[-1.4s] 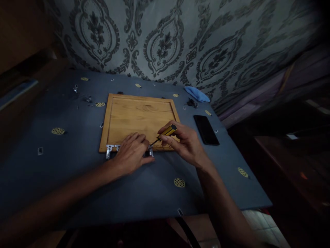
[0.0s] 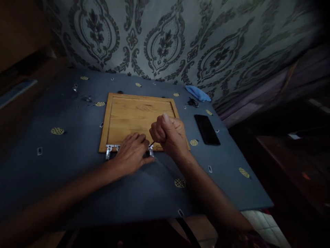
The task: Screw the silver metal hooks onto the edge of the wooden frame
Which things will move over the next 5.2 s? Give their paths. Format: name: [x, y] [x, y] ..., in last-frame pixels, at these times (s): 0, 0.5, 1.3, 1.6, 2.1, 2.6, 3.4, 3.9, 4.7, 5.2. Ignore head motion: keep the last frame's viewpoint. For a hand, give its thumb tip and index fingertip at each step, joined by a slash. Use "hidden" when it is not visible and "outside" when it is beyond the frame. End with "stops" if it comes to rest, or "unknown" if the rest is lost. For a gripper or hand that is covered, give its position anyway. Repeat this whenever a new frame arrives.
yellow and black screwdriver: [159, 136] [173, 132] [154, 133] stops
silver metal hook: hidden hidden hidden hidden hidden hidden [86, 105] [101, 116] [129, 137] [145, 136]
left hand: [154, 159]/[147, 148] [154, 159]/[146, 148] [157, 160]/[146, 146] [153, 157]/[146, 145] [69, 94]/[63, 89] [68, 98]/[64, 95] [83, 102]/[83, 101] [99, 113]/[97, 115] [129, 133]/[126, 133] [141, 130]/[145, 128]
right hand: [167, 110]/[164, 137] [206, 100]/[192, 123] [168, 118]/[162, 116] [167, 123]/[161, 121] [166, 126]/[161, 123] [164, 128]/[158, 124] [148, 134]/[144, 134] [137, 135]/[131, 135] [136, 143]/[132, 142] [147, 146]/[147, 149]

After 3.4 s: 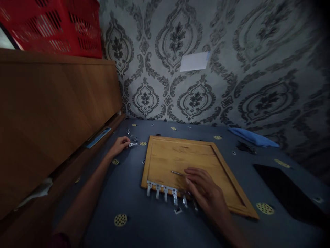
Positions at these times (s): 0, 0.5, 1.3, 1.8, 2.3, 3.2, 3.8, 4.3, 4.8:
silver metal hook: [133, 144] [144, 154] [168, 178] [185, 180] [186, 186] [189, 183] [229, 176] [242, 178] [198, 182]
left hand: [132, 141]/[132, 141] [144, 152]/[141, 153] [168, 174]/[165, 173] [181, 173]/[184, 172] [184, 181]/[188, 178] [186, 176]/[190, 176] [181, 171]/[184, 171] [183, 173]/[184, 172] [190, 181]/[191, 180]
right hand: [187, 179]/[183, 179] [176, 178]/[170, 176] [176, 187]/[171, 184] [188, 192]/[187, 196] [185, 197]/[186, 202] [188, 195]/[188, 198] [239, 182]/[240, 190] [254, 182]/[253, 194] [202, 193]/[203, 197]

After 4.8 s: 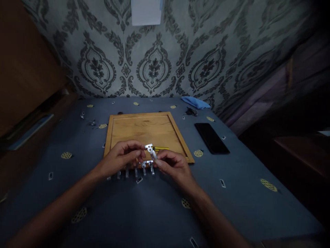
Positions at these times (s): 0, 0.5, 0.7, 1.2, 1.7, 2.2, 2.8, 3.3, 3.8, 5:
silver metal hook: [152, 152] [147, 155] [146, 155] [147, 152] [147, 153] [147, 153] [146, 155] [163, 164] [172, 172] [160, 166]
left hand: [144, 153]/[146, 151] [144, 152]/[145, 153] [144, 151]/[144, 153] [144, 150]/[144, 150] [144, 152]/[147, 146] [144, 157]/[147, 146] [143, 156]/[147, 148] [169, 158]/[156, 161] [162, 156]/[157, 158] [155, 172]/[155, 164]
right hand: [153, 160]/[156, 163] [148, 165]/[149, 169] [147, 166]/[146, 169] [150, 157]/[152, 159] [152, 159]/[155, 162] [153, 161]/[152, 164] [154, 169]/[143, 165] [170, 177]/[159, 173] [171, 179]/[169, 179] [160, 173]/[157, 174]

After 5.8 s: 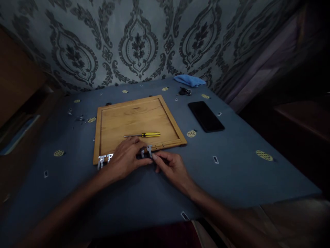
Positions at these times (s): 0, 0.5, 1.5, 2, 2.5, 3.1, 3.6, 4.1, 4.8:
right hand: [152, 155]/[151, 165] [155, 155]/[152, 160] [159, 159]/[149, 153] [159, 158]/[148, 152] [162, 158]/[152, 153] stops

